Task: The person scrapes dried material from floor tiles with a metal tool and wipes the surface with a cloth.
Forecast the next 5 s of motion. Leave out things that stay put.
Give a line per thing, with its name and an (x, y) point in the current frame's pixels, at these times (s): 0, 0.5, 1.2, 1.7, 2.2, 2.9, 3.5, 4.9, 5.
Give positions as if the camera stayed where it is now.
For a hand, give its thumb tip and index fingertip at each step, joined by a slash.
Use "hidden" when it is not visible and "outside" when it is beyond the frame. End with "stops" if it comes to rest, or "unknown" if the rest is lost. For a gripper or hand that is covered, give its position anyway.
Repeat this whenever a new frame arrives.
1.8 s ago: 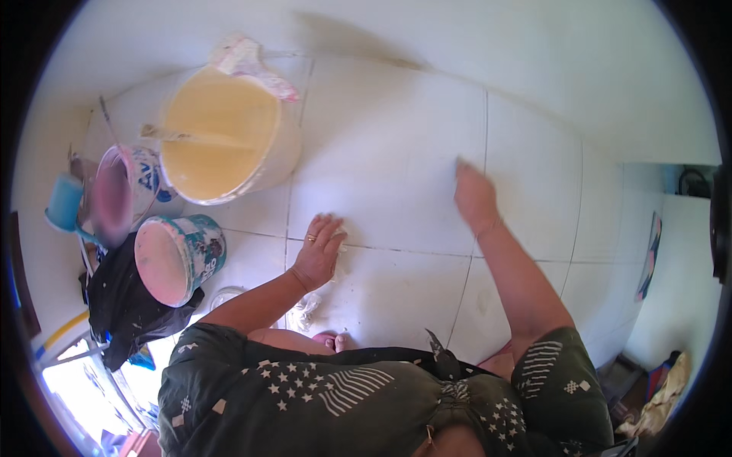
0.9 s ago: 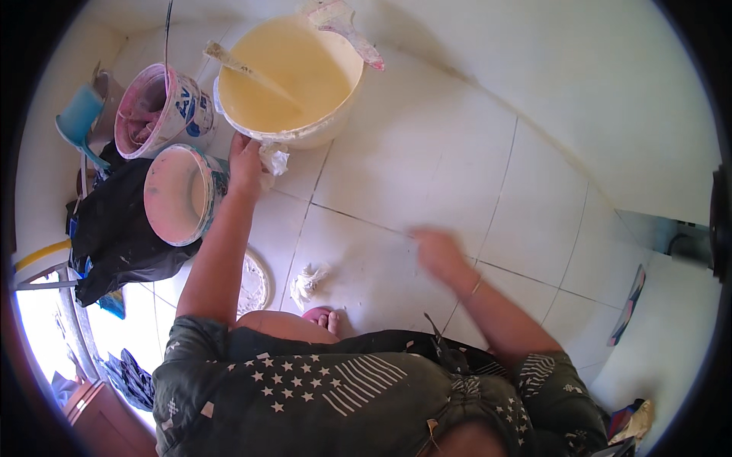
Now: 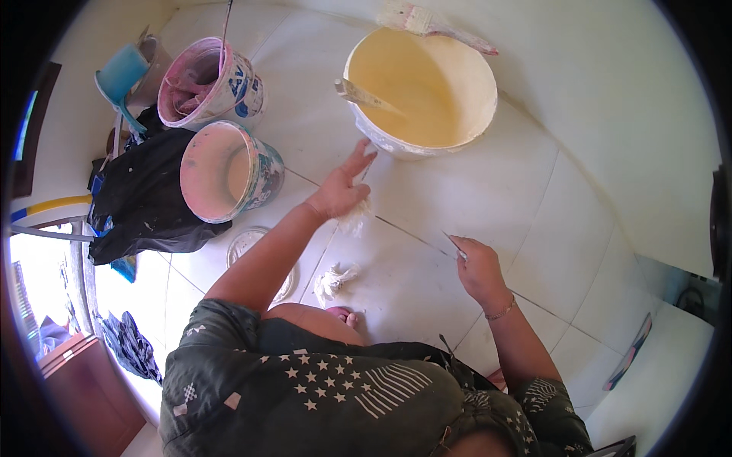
flat metal scraper: (454, 244) (415, 243) (350, 179) (346, 186) (344, 211) (330, 160) (440, 274) (469, 314) (424, 309)
crumpled white cloth: (356, 214) (323, 263) (361, 295) (363, 281) (364, 280) (365, 278) (344, 263) (377, 214) (382, 215)
left hand: (364, 186)/(373, 150) (344, 246)/(343, 242) (349, 304)/(362, 284) (341, 287)/(351, 281) (343, 288)/(354, 277) (345, 282)/(355, 276) (337, 279)/(342, 263) (368, 218)/(383, 213) (366, 218)/(380, 212)
right hand: (462, 254)/(454, 238) (419, 269)/(407, 254) (355, 205)/(343, 188) (346, 218)/(347, 212) (342, 226)/(344, 220) (325, 182)/(328, 174) (454, 283)/(438, 277) (461, 323)/(464, 316) (440, 319)/(439, 307)

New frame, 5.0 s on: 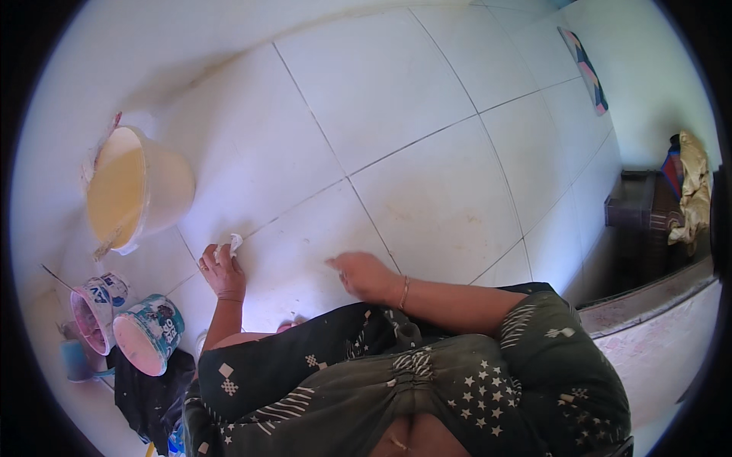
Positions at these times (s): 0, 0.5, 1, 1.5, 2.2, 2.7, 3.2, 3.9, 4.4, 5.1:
flat metal scraper: (331, 263) (294, 247) (315, 268) (428, 232) (443, 232) (487, 199) (416, 256) (402, 211) (386, 217) (453, 172)
crumpled white cloth: (233, 246) (208, 247) (224, 288) (234, 295) (244, 292) (249, 292) (248, 294) (253, 293) (251, 295) (249, 298)
left hand: (230, 259)/(228, 247) (218, 247)/(213, 242) (219, 273)/(224, 264) (246, 291)/(240, 278) (257, 290)/(248, 277) (263, 291)/(255, 278) (265, 290)/(255, 278) (269, 293)/(259, 283) (267, 295)/(258, 285) (265, 297)/(255, 289)
right hand: (351, 254)/(342, 247) (295, 269)/(296, 260) (328, 276)/(325, 275) (437, 244)/(430, 235) (451, 239)/(447, 232) (486, 211)/(484, 210) (412, 272)/(407, 261) (406, 228)/(400, 219) (391, 224)/(390, 219) (452, 184)/(450, 182)

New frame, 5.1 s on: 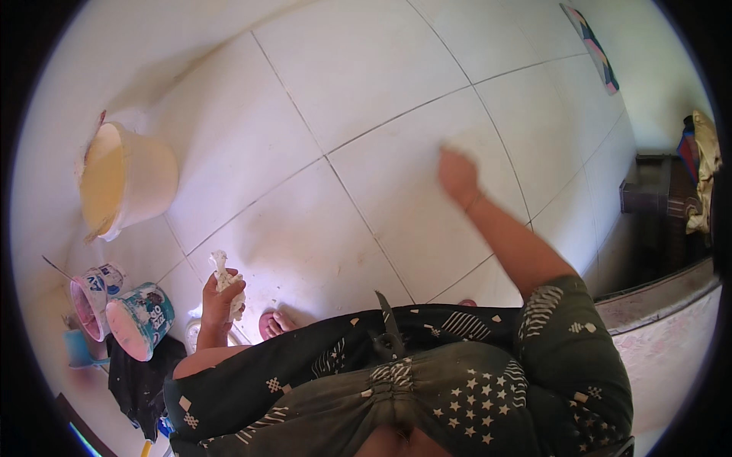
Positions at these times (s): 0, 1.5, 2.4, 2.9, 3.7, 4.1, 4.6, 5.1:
flat metal scraper: (445, 149) (374, 99) (291, 120) (258, 232) (231, 252) (221, 255) (260, 286) (272, 306)
crumpled white cloth: (228, 283) (229, 288) (221, 356) (244, 401) (247, 418) (255, 423) stops
left hand: (243, 283)/(235, 274) (244, 288)/(236, 279) (235, 351)/(225, 346) (257, 395)/(245, 391) (256, 412)/(245, 409) (263, 416)/(253, 414) stops
right hand: (444, 162)/(442, 161) (376, 114)/(375, 109) (295, 143)/(295, 142) (272, 256)/(262, 245) (257, 279)/(253, 271) (239, 275)/(237, 270) (285, 308)/(272, 298) (274, 309)/(268, 305)

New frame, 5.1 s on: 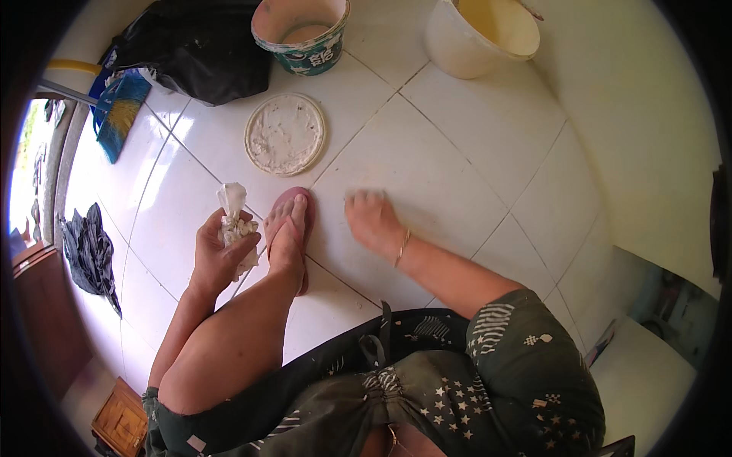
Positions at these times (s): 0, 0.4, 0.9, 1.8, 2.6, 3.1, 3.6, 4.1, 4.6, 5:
flat metal scraper: (365, 194) (373, 171) (406, 193) (455, 108) (378, 204) (417, 142) (362, 181) (388, 175) (351, 244) (351, 256)
right hand: (363, 197)/(363, 189) (368, 188)/(370, 179) (401, 202)/(404, 189) (453, 122)/(453, 121) (392, 198)/(394, 190) (415, 139)/(410, 139) (375, 180)/(374, 178) (386, 183)/(383, 179) (358, 237)/(360, 240) (365, 251)/(363, 250)

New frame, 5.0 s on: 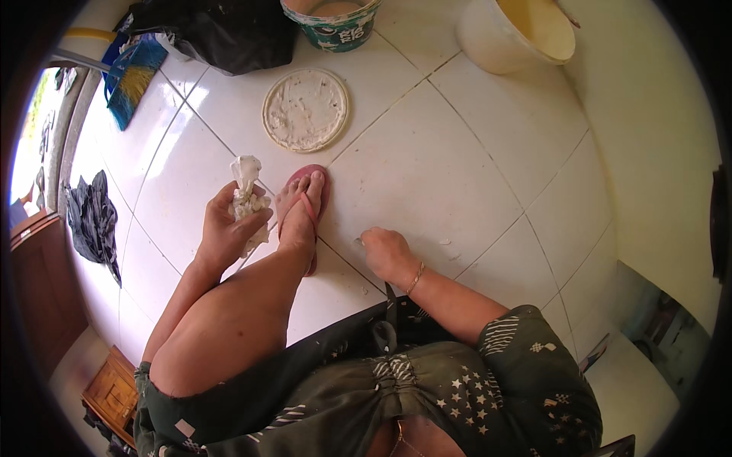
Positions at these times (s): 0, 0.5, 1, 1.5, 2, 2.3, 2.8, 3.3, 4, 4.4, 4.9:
flat metal scraper: (360, 240) (375, 232) (402, 180) (445, 147) (383, 146) (400, 121) (358, 136) (389, 90) (344, 160) (331, 174) (325, 166)
crumpled white cloth: (249, 200) (249, 202) (248, 203) (271, 187) (275, 187) (268, 194) (255, 207) (242, 224) (233, 214) (222, 194) (229, 200)
right hand: (375, 236)/(373, 235) (383, 236)/(381, 234) (404, 181)/(407, 183) (435, 146)/(432, 143) (386, 135)/(387, 133) (399, 107)/(401, 108) (357, 119)/(361, 118) (386, 79)/(390, 75) (350, 139)/(351, 135) (340, 156)/(341, 152) (331, 150)/(332, 146)

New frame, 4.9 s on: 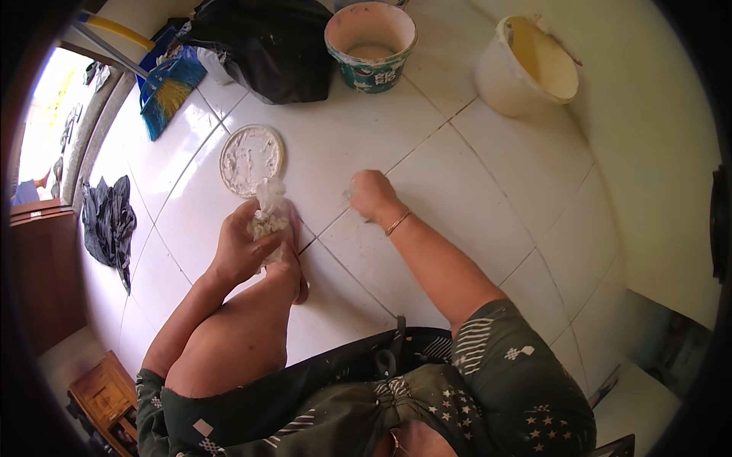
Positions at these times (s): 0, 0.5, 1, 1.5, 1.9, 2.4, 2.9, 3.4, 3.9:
flat metal scraper: (356, 200) (368, 181) (382, 162) (345, 163) (328, 164) (345, 136) (441, 108) (405, 155) hidden
crumpled white cloth: (269, 218) (261, 230) (248, 239) (242, 237) (237, 242) (238, 243) (238, 245) (250, 234) (249, 230)
left hand: (281, 233)/(274, 213) (272, 244)/(265, 226) (261, 252)/(254, 235) (255, 250)/(248, 236) (251, 253)/(243, 240) (251, 256)/(245, 241) (254, 258)/(246, 244) (265, 246)/(259, 231) (265, 245)/(260, 229)
right hand: (362, 185)/(363, 181) (369, 169)/(371, 166) (377, 154)/(377, 154) (350, 144)/(353, 143) (334, 141)/(337, 141) (347, 121)/(352, 121) (435, 94)/(438, 98) (395, 152)/(398, 152) (334, 223)/(335, 226)

